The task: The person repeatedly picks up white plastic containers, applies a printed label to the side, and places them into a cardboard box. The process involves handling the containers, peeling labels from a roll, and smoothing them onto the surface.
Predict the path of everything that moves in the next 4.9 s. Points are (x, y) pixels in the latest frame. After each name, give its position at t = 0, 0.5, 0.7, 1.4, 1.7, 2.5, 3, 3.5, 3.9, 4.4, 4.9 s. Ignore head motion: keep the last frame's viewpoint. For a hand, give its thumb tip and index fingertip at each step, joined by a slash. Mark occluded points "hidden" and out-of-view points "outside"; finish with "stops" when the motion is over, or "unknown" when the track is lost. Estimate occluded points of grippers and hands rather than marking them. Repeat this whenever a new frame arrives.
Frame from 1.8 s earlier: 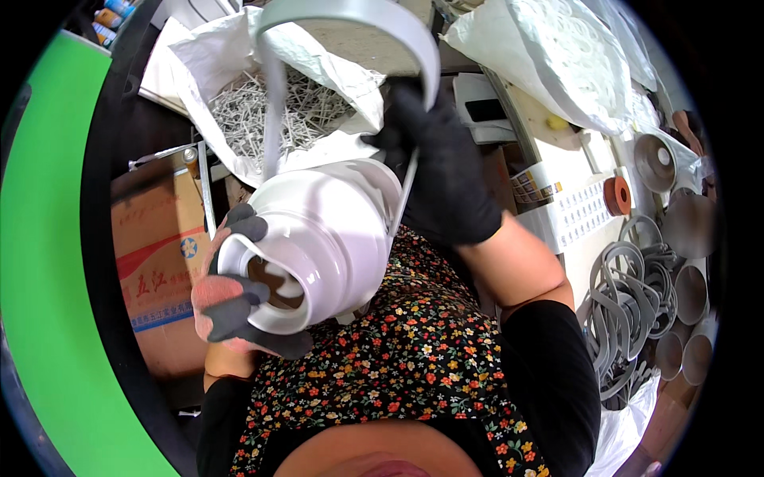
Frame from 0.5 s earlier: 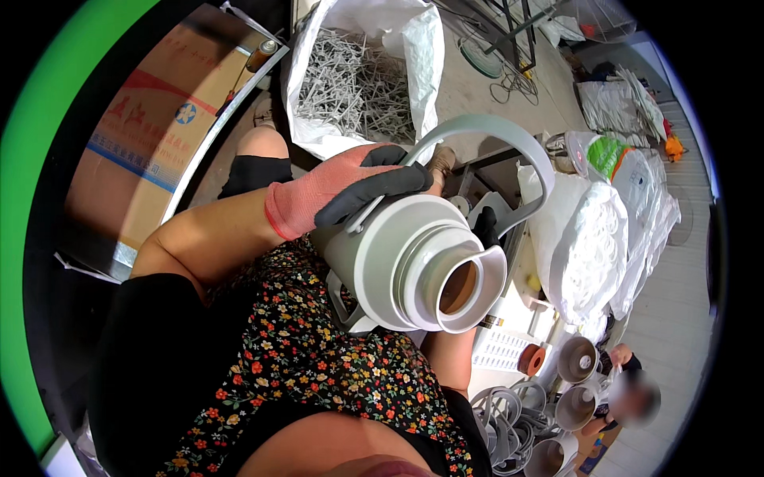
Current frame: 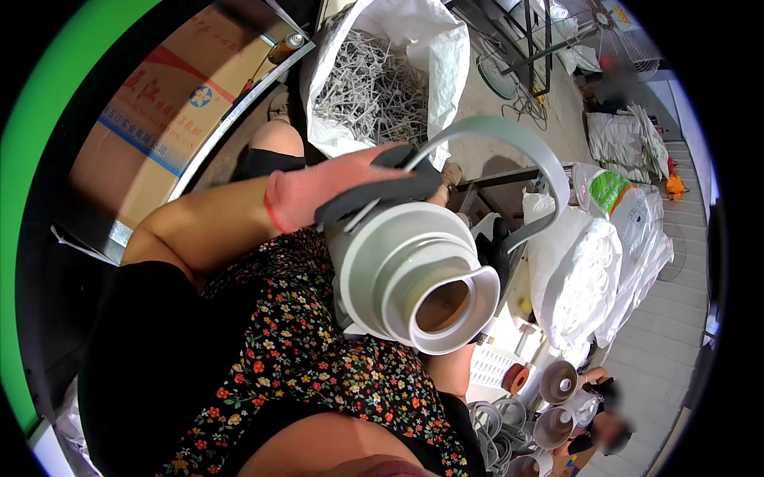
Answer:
white plastic thermos shell: (408, 270) (292, 181) (308, 173) (622, 351) (591, 345) stops
grey curved carry handle: (513, 131) outside (437, 182) (631, 376) hidden hidden hidden hidden hidden hidden hidden
left hand: (425, 181)/(444, 179) (345, 102)/(372, 105) (351, 135)/(366, 136) (388, 199)/(394, 199) (345, 196)/(355, 196) (189, 176)/(171, 164) (193, 210)/(167, 195) stops
right hand: (492, 241)/(494, 217) (469, 234)/(454, 214) (446, 258)/(427, 246) (623, 362)/(625, 354) (535, 223)/(540, 203) (336, 241)/(334, 244) stops

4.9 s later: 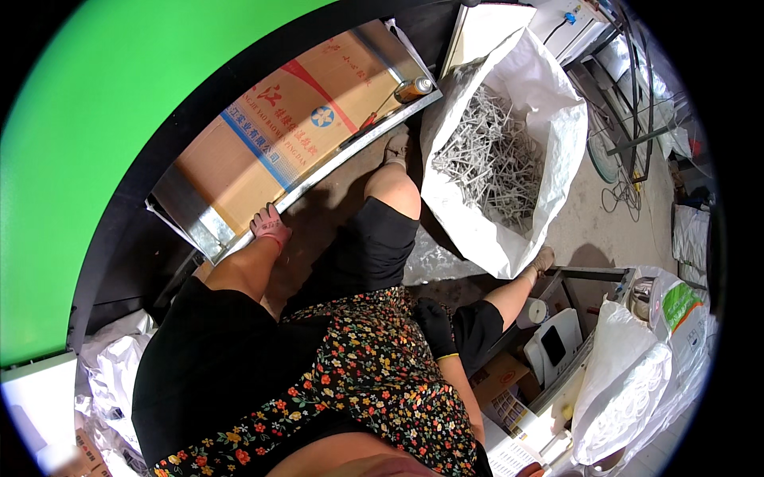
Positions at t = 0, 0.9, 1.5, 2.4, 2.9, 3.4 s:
white plastic thermos shell: hidden (199, 183) (239, 165) (526, 237) (495, 272) (474, 331)
left hand: (290, 230)/(268, 204) (264, 201)/(254, 179) (229, 191)/(209, 185) (399, 267)/(441, 220) (489, 239)/(504, 149) (440, 338)/(481, 287)
right hand: (419, 307)/(417, 303) (424, 307)/(422, 305) (425, 308)/(424, 304) (516, 321)/(534, 301) (497, 346)/(510, 333) (441, 345)/(454, 327)

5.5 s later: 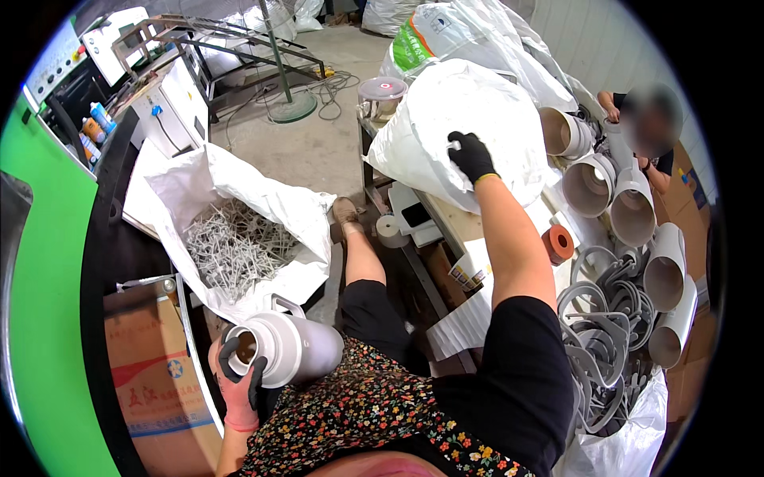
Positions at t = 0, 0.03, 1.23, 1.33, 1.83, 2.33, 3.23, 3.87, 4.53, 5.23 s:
white plastic thermos shell: (290, 347) (290, 347) (288, 348) (290, 349) (291, 348) (299, 352) (324, 336) (340, 348) (303, 359) (253, 317)
white sealing ring: (463, 144) (463, 144) (330, 280) (328, 304) (315, 327) (322, 353) (356, 357) (345, 344) hidden hidden
left hand: (260, 361)/(235, 341) (260, 361)/(235, 340) (297, 374)/(264, 331) (300, 370)/(267, 327) (303, 369)/(270, 324) (335, 378)/(304, 321) (355, 376)/(364, 327) (344, 364)/(350, 314) (277, 294)/(292, 302) (185, 257)/(201, 250)
right hand: (449, 150)/(448, 137) (454, 147)/(455, 134) (339, 309)/(333, 301) (340, 318)/(339, 313) (329, 351)/(315, 342) (338, 371)/(325, 365) (367, 370)/(364, 366) (371, 365)/(360, 357) (346, 379)/(333, 368) (500, 321)/(508, 316)

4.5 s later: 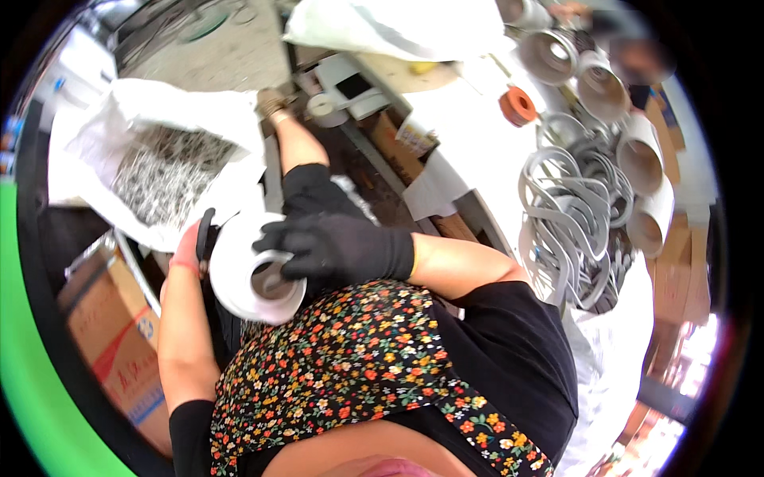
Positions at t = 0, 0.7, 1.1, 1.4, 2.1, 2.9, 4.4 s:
white plastic thermos shell: (257, 268) (196, 239) (180, 229) (201, 221) (204, 207) (209, 209) (215, 225)
left hand: (215, 205)/(234, 209) (107, 204)/(122, 189) (87, 202)/(95, 187) (98, 181)/(112, 167) (97, 157)/(115, 144) (108, 150)/(133, 136) (114, 123)/(123, 109)
right hand: (308, 280)/(289, 270) (471, 191)/(480, 185) (473, 184)/(481, 179) (473, 177)/(479, 173) (466, 164)/(471, 160) (472, 183)/(478, 179) (161, 114)/(149, 56)

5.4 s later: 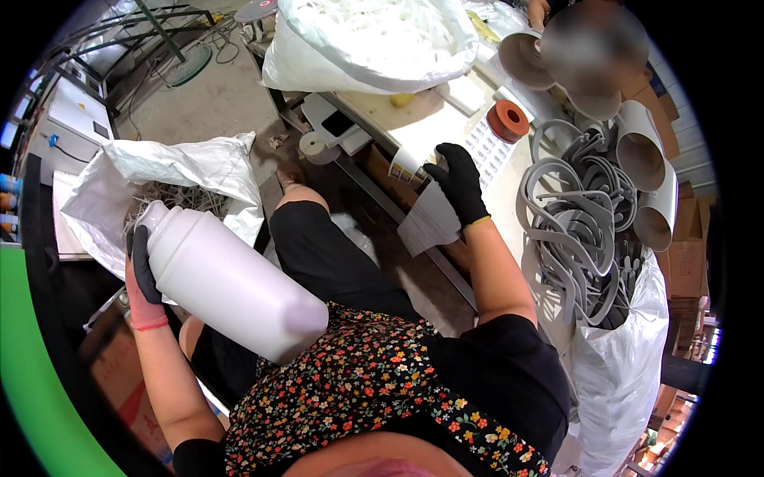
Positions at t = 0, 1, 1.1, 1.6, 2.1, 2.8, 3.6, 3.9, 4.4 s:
white plastic thermos shell: (233, 284) (218, 303) (214, 307) (222, 308) (220, 308) (197, 293) (213, 297) (219, 292) (215, 323)
gold printed label: hidden (223, 288) (212, 289) (211, 287) (211, 288) (220, 338) hidden hidden hidden
grey curved carry handle: hidden hidden hidden hidden hidden hidden hidden (568, 180) (286, 94)
left hand: (139, 234)/(152, 216) (142, 245)/(130, 222) (138, 255)/(125, 231) (171, 281)/(135, 246) (202, 307)/(153, 252) (91, 328)/(58, 298) (160, 319)/(131, 279) (167, 320)/(135, 276) (204, 384)/(161, 366)
right hand: (428, 165)/(437, 148) (241, 268)/(236, 262) (227, 274)/(223, 268) (226, 269)/(222, 265) (227, 274)/(229, 270) (226, 249)/(210, 218) (541, 199)/(544, 199) (569, 178)/(577, 177) (348, 147)/(344, 96)

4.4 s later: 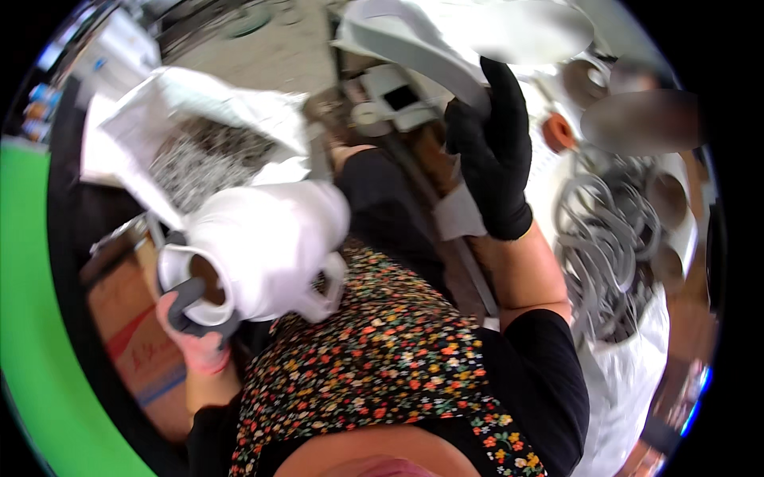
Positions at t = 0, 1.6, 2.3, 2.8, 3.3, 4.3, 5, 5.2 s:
white plastic thermos shell: (257, 250) (360, 234) (252, 281) (428, 52) (577, 39) (553, 30) stops
grey curved carry handle: (412, 42) (257, 86) (120, 109) (470, 12) hidden hidden hidden hidden
sticker strip on orange roll: (531, 161) (531, 161) (531, 161) (531, 161) (531, 161) (531, 161) (512, 193) (510, 196)
left hand: (227, 316)/(180, 287) (251, 210)/(246, 182) (206, 231)/(205, 201) (229, 219)/(258, 208) (258, 232)/(275, 219) (262, 236)/(279, 225) (265, 237)/(281, 228) (256, 243)/(271, 234)
right hand: (454, 104)/(463, 61) (371, 158)/(343, 173) (341, 172)/(328, 158) (553, 117)/(521, 89) (584, 21)/(576, 10) (494, 197)/(510, 175) (516, 111)/(520, 98) (514, 102)/(528, 89)

